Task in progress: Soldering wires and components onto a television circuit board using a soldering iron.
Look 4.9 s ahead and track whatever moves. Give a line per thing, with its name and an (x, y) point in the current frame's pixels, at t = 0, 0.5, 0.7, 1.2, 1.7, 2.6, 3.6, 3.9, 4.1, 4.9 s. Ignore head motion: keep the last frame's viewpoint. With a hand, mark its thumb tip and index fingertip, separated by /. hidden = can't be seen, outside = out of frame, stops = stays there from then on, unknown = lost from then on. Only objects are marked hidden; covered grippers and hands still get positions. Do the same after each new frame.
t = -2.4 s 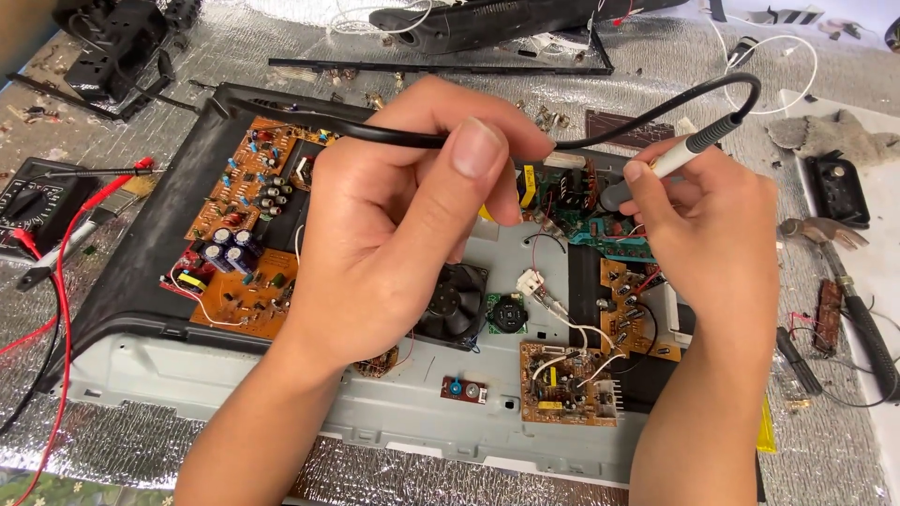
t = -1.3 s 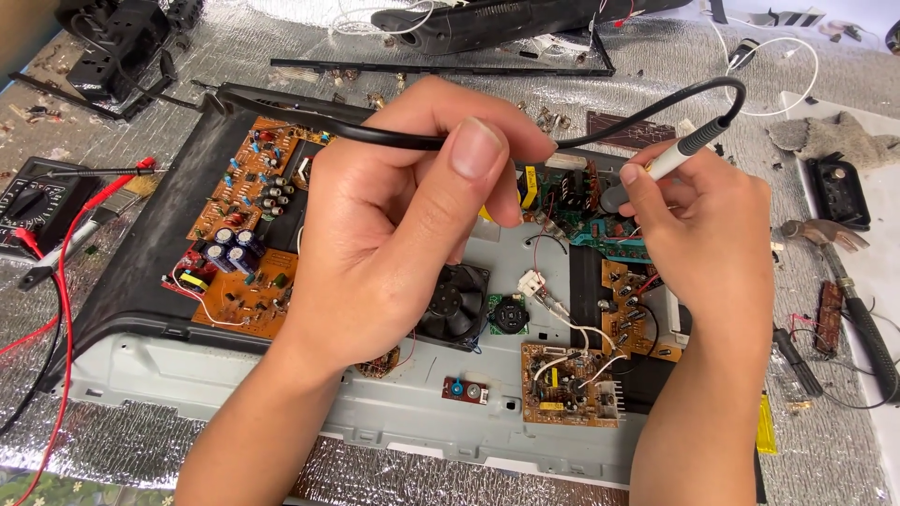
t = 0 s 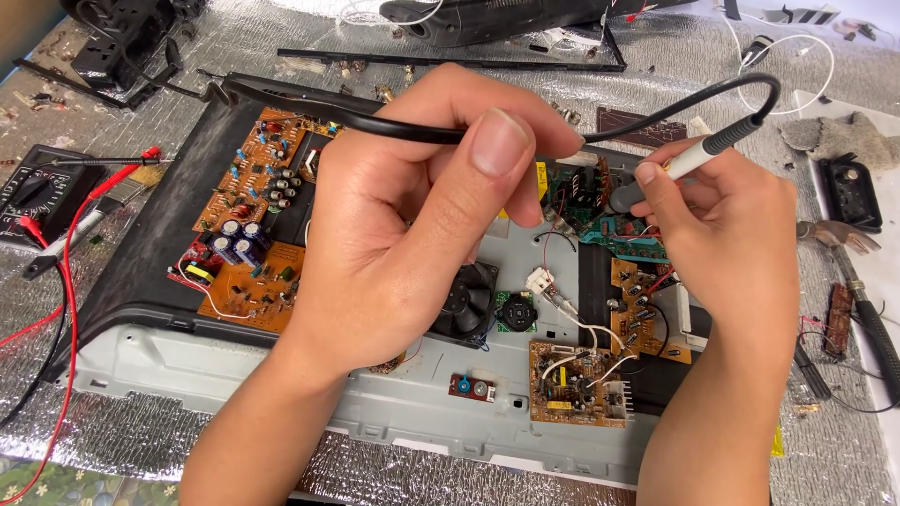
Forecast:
left hand: (506, 133)/(563, 150) (508, 135)/(566, 150) (510, 134)/(565, 152) (512, 137)/(567, 154) (512, 137)/(567, 154) (512, 140)/(568, 155) (513, 140)/(568, 157) (514, 141)/(569, 157) (514, 146)/(570, 159) (519, 150)/(571, 165)

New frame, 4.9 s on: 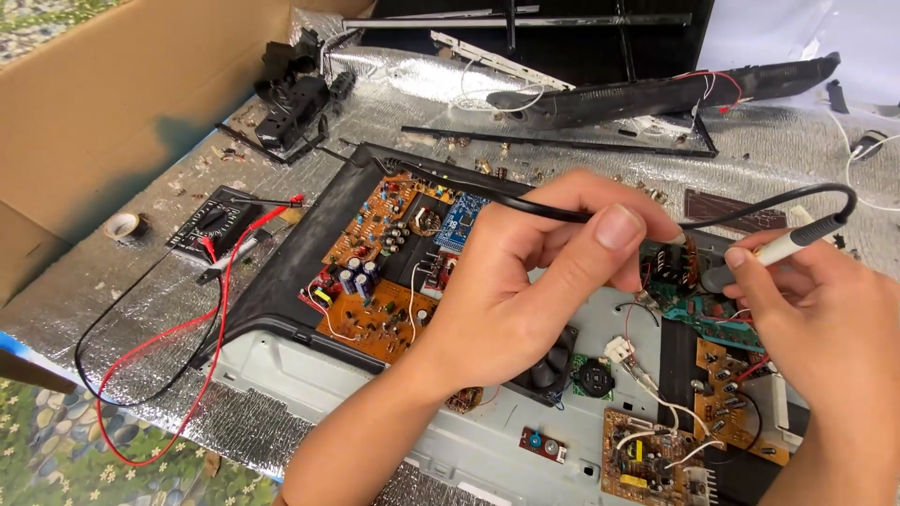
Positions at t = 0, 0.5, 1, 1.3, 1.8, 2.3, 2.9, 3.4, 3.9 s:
white and grey soldering iron with black cord: (775, 250) (781, 251) (776, 252) (771, 250) (766, 252) (772, 251) (778, 248) (813, 241) (806, 241)
left hand: (627, 227)/(666, 241) (629, 226)/(668, 239) (628, 223)/(664, 239) (628, 223)/(664, 239) (627, 223)/(664, 237) (621, 218)/(661, 237) (616, 213)/(657, 237) (578, 199)/(623, 220) (483, 179)/(539, 177)
right hand: (740, 256)/(739, 255) (738, 258)/(737, 258) (739, 259)/(736, 262) (735, 257)/(734, 264) (731, 257)/(730, 261) (733, 256)/(727, 258) (740, 252)/(729, 258) (771, 239)/(766, 229) (775, 254)/(782, 210)

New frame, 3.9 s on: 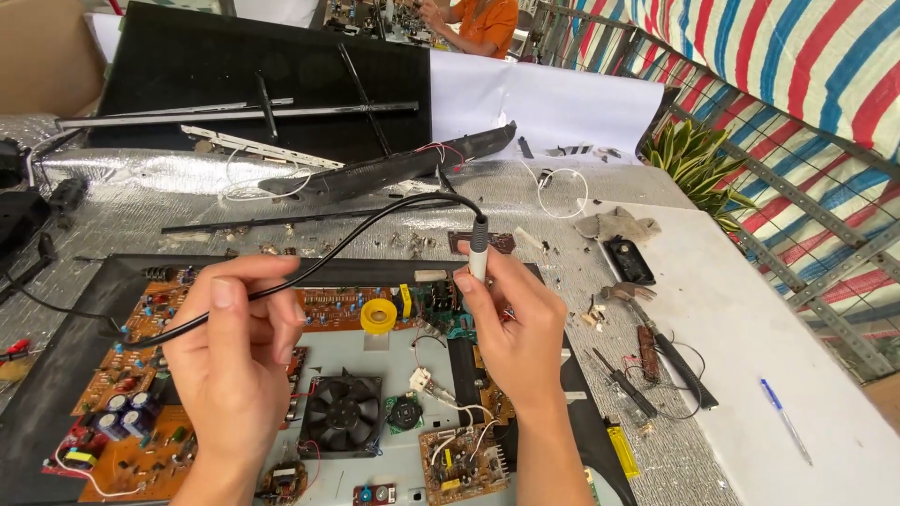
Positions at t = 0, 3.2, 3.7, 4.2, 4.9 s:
white and grey soldering iron with black cord: (478, 264) hidden hidden (600, 277) (542, 249)

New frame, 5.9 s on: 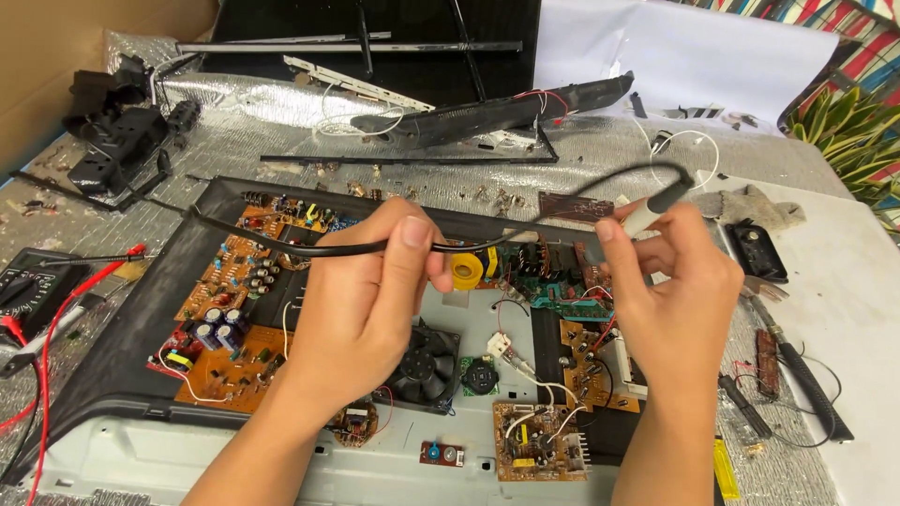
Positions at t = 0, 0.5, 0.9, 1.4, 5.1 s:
white and grey soldering iron with black cord: (640, 221) (606, 238) (595, 242) (608, 235) (524, 251)
left hand: (416, 223)/(434, 275) (437, 238)/(450, 277) (448, 243)/(459, 283) (441, 234)/(458, 279) (513, 311)/(534, 277)
right hand: (603, 225)/(613, 223) (583, 247)/(586, 246) (575, 249)/(575, 248) (580, 241)/(587, 236) (723, 449)/(821, 320)

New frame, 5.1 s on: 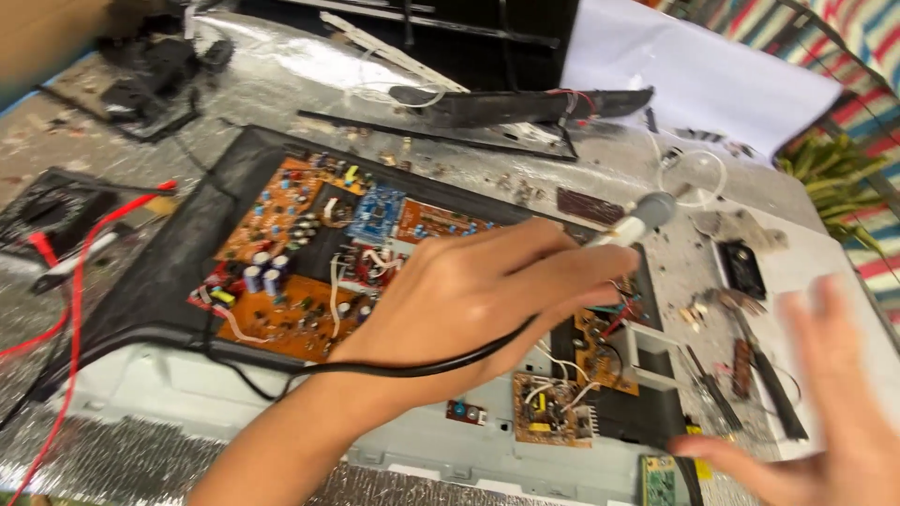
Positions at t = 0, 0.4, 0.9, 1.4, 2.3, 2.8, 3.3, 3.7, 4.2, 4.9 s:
white and grey soldering iron with black cord: (619, 236) (605, 258) (659, 240) (670, 242) (630, 237) stops
left hand: (595, 289)/(630, 260) (593, 305)/(612, 286) (575, 290)/(574, 189) (477, 187)/(518, 209) (539, 203)/(569, 223) (538, 198)/(573, 219) (537, 199)/(573, 220) (538, 200)/(573, 221) (539, 203)/(570, 222) (536, 202)/(564, 219)
right hand: (730, 435)/(829, 332) (594, 304)/(632, 242) (652, 242)/(663, 224) (645, 243)/(666, 254) (611, 240)/(609, 241) (613, 239)/(609, 240) (615, 240)/(611, 240) (613, 241)/(615, 248) (610, 240)/(610, 241) (615, 239)/(615, 240)

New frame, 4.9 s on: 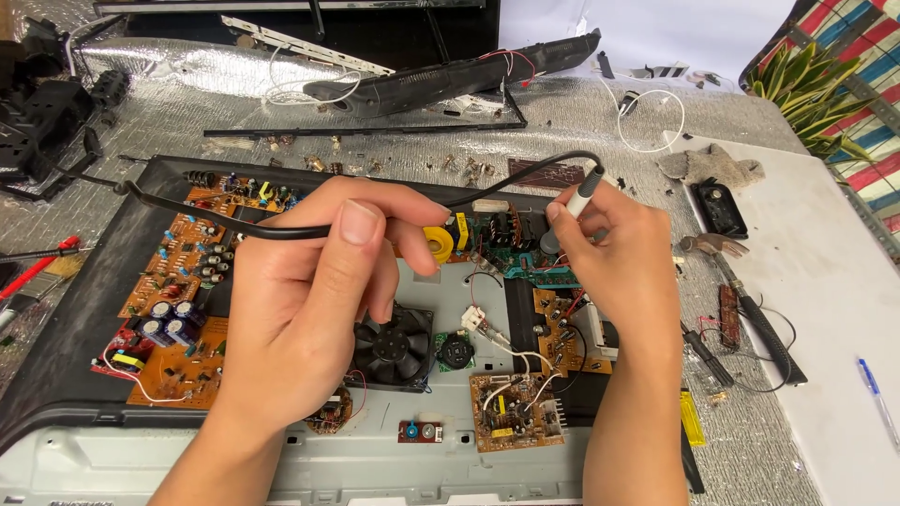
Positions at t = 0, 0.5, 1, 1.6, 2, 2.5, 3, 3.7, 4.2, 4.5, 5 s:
white and grey soldering iron with black cord: (577, 205) (578, 208) (576, 209) (588, 208) (673, 182) (679, 160) (689, 165) (703, 207) (736, 216) (713, 201) (635, 187)
left hand: (367, 212)/(439, 217) (368, 212)/(438, 217) (368, 211)/(439, 217) (376, 214)/(447, 218) (357, 210)/(448, 230) (370, 211)/(456, 233) (368, 209)/(455, 235) (373, 220)/(455, 252) (361, 220)/(448, 251) (355, 222)/(445, 246) (359, 219)/(444, 235)
right hand: (555, 211)/(555, 212) (558, 213)/(557, 215) (558, 214)/(556, 215) (565, 214)/(567, 214) (650, 161)/(656, 149) (692, 187)/(687, 146) (706, 196)/(697, 150) (713, 208)/(735, 220) (731, 206)/(758, 209) (698, 186)/(726, 183) (618, 181)/(628, 186)

